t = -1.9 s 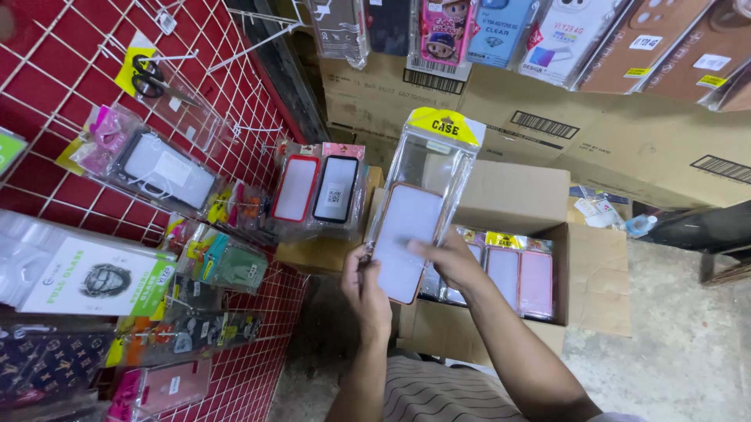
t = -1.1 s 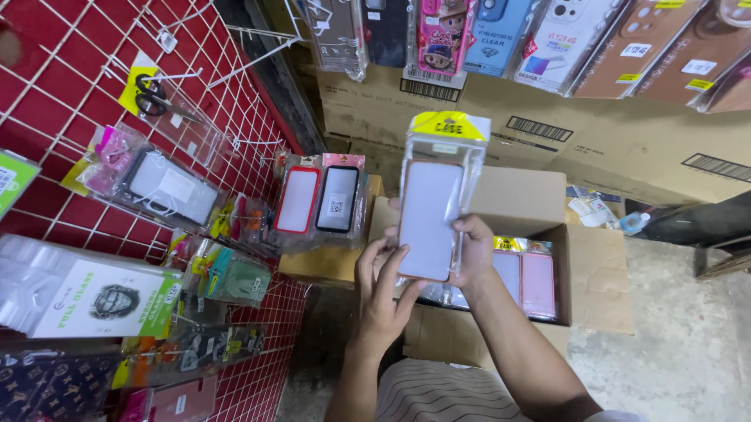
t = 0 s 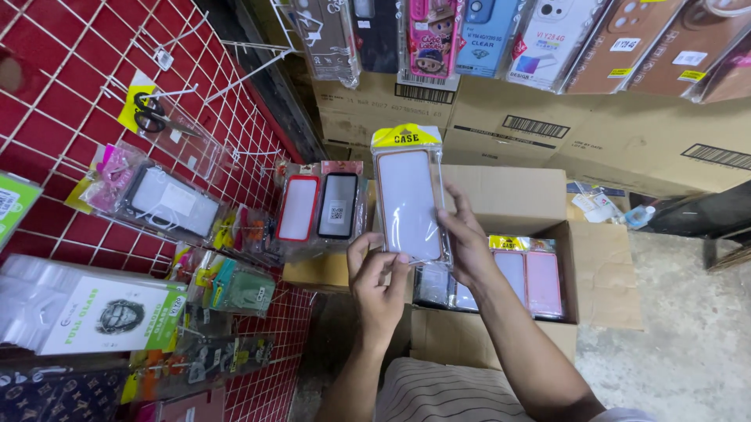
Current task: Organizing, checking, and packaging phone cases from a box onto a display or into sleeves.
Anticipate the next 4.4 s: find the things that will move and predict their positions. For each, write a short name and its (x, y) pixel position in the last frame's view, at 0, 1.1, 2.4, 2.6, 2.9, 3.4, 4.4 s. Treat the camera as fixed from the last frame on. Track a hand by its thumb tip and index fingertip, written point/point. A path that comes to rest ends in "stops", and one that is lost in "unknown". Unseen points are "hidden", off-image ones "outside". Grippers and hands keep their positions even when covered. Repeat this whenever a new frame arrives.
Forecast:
copper-edged phone case: (408, 206) (407, 201) (454, 207) (484, 229) (519, 268) (556, 281) (547, 280)
clear sleeve with yellow header: (408, 197) (405, 190) (453, 197) (484, 221) (520, 264) (557, 276) (546, 275)
left hand: (405, 258)/(401, 260) (404, 250)/(397, 244) (441, 245)/(442, 235) (473, 255)/(471, 243) (507, 289)/(502, 281) (549, 296)/(539, 272) (478, 252)/(472, 235)
right hand: (440, 212)/(441, 183) (421, 251)/(454, 178) (489, 246)/(484, 223) (514, 262)/(512, 246) (543, 293)/(547, 285) (588, 290)/(593, 277) (515, 248)/(516, 233)

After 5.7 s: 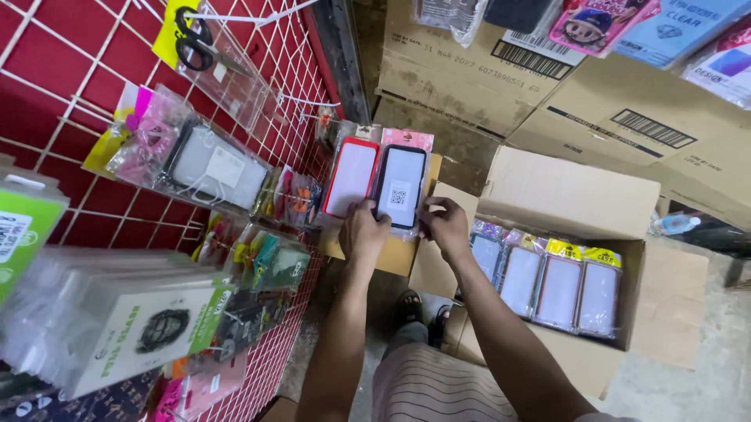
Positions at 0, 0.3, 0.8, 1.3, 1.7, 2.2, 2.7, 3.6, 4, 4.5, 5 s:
black phone case with QR label: (400, 186) (407, 187) (453, 193) (511, 234) (490, 204) (537, 230) (544, 217) (544, 208) (535, 220) (489, 252) (464, 269)
clear sleeve with pink header: (402, 179) (410, 180) (463, 182) (521, 175) (520, 194) (514, 209) (546, 200) (541, 199) (526, 205) (586, 176) (586, 189)
left hand: (386, 216)/(372, 203) (392, 211)/(375, 201) (425, 215)/(428, 212) (497, 265)/(483, 249) (470, 241)/(466, 226) (550, 264)/(540, 229) (547, 321)/(543, 304) (529, 277)/(536, 257) (528, 248)/(530, 208) (479, 271)/(466, 247) (454, 300)/(443, 279)
right hand: (420, 210)/(425, 204) (426, 213)/(424, 211) (475, 235)/(470, 212) (535, 234)/(527, 224) (543, 258)/(530, 238) (560, 256)/(538, 251) (570, 259)/(553, 255) (577, 250)/(549, 239) (551, 269)/(542, 255) (584, 234)/(569, 212) (579, 235)/(571, 234)

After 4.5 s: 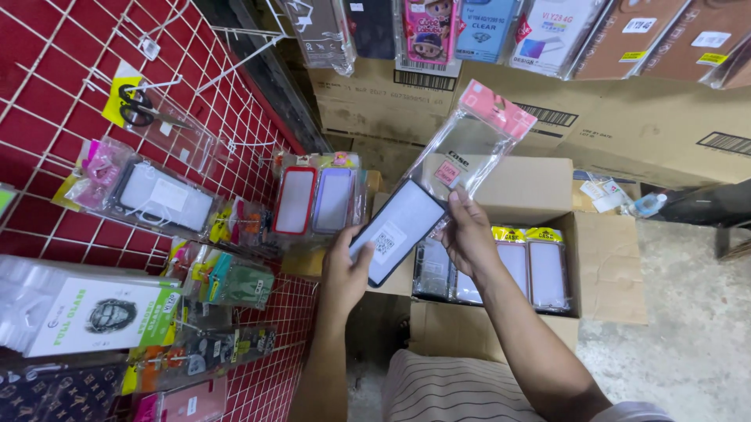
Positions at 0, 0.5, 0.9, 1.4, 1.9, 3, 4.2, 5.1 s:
black phone case with QR label: (397, 232) (379, 251) (377, 251) (393, 260) (393, 254) (425, 253) (444, 201) (444, 182)
clear sleeve with pink header: (462, 156) (461, 166) (449, 181) (450, 177) (456, 154) (476, 162) (453, 168) (448, 170)
left hand: (372, 241)/(363, 225) (358, 269)/(352, 257) (361, 272)/(350, 260) (374, 276)/(369, 263) (373, 274)/(366, 258) (401, 270)/(394, 253) (436, 266)/(428, 229) (434, 247)/(415, 215)
right hand: (454, 196)/(441, 182) (448, 197)/(442, 198) (445, 200)/(436, 206) (444, 204)/(435, 202) (431, 209)/(421, 204) (482, 212)/(465, 137) (478, 196)/(424, 171) (472, 221)/(419, 182)

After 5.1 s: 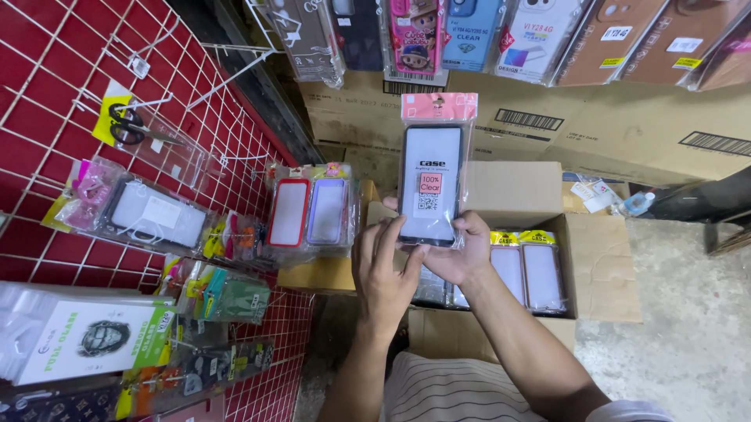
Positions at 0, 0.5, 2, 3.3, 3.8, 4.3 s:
black phone case with QR label: (431, 184) (439, 180) (444, 186) (415, 186) (464, 227) (543, 271)
clear sleeve with pink header: (434, 172) (442, 170) (447, 172) (411, 172) (462, 218) (543, 263)
left hand: (425, 248)/(403, 218) (434, 262)/(418, 243) (429, 232)/(391, 185) (413, 240)/(406, 230) (448, 264)/(443, 244) (528, 300)/(520, 287)
right hand: (460, 221)/(407, 186) (470, 217)/(410, 189) (468, 218)/(432, 196) (448, 237)/(445, 188) (488, 267)/(491, 247) (562, 301)/(570, 289)

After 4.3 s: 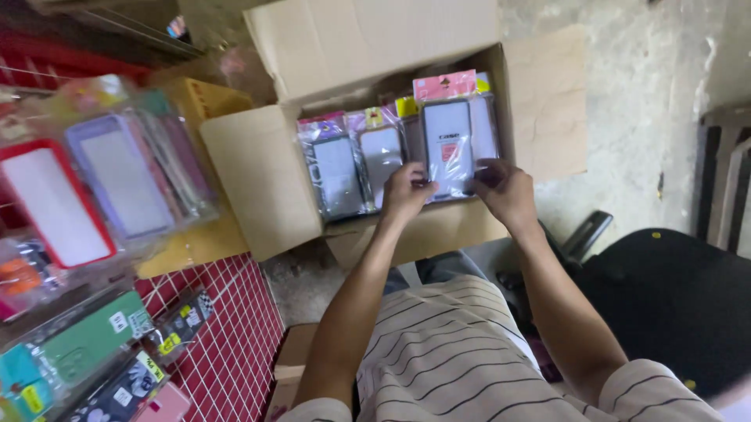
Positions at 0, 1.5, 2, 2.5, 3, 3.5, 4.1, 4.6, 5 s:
clear sleeve with pink header: (448, 137) (461, 147) stops
red phone case: (53, 205) (53, 205) (53, 205) (127, 246) (87, 257) (60, 242) (170, 296) (215, 315) (241, 293)
clear sleeve with cream hang tab: (48, 195) (48, 195) (48, 195) (126, 237) (87, 248) (65, 227) (180, 133) (208, 143) (202, 144)
left hand: (437, 186)/(427, 169) (92, 316)/(63, 319) (98, 330)/(80, 326) (121, 364)/(108, 362) (135, 400)/(110, 399) outside (126, 385)/(119, 373) (194, 386)/(196, 376) (219, 360)/(221, 350)
right hand: (473, 184)/(481, 164) (169, 270)/(141, 256) (147, 281)/(162, 278) (132, 277)/(139, 280) (101, 308)/(98, 304) (118, 314)/(109, 304) (179, 227)/(187, 237) (201, 224)/(213, 245) (198, 242)/(205, 263)

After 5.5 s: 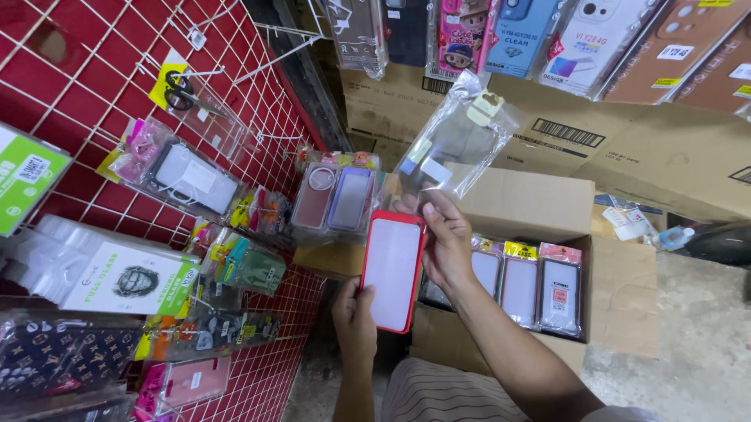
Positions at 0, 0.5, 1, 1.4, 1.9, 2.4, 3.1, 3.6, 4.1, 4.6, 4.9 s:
red phone case: (391, 271) (387, 261) (403, 248) (419, 240) (427, 232) (431, 228) (444, 217) (448, 206) (449, 187) (454, 184) (447, 189)
clear sleeve with cream hang tab: (452, 147) (415, 147) (426, 161) (442, 173) (445, 171) (442, 176) (455, 172) (457, 170) (453, 177) (455, 175) (449, 178)
left hand: (368, 287)/(372, 282) (365, 278)/(368, 276) (372, 262)/(367, 240) (383, 259)/(360, 229) (378, 250)/(365, 232) (409, 283)/(404, 252) (412, 271)/(407, 252) (421, 258)/(414, 236) (423, 245)/(413, 236) (427, 257)/(413, 219) (423, 269)/(426, 244)
right hand: (429, 207)/(424, 188) (413, 219)/(406, 200) (458, 190)/(427, 171) (466, 200)/(454, 151) (467, 207)/(453, 155) (469, 198)/(444, 154) (493, 180)/(435, 159) (489, 180)/(439, 159) (482, 190)/(432, 170) (485, 189)/(432, 173) (481, 188)/(426, 176)

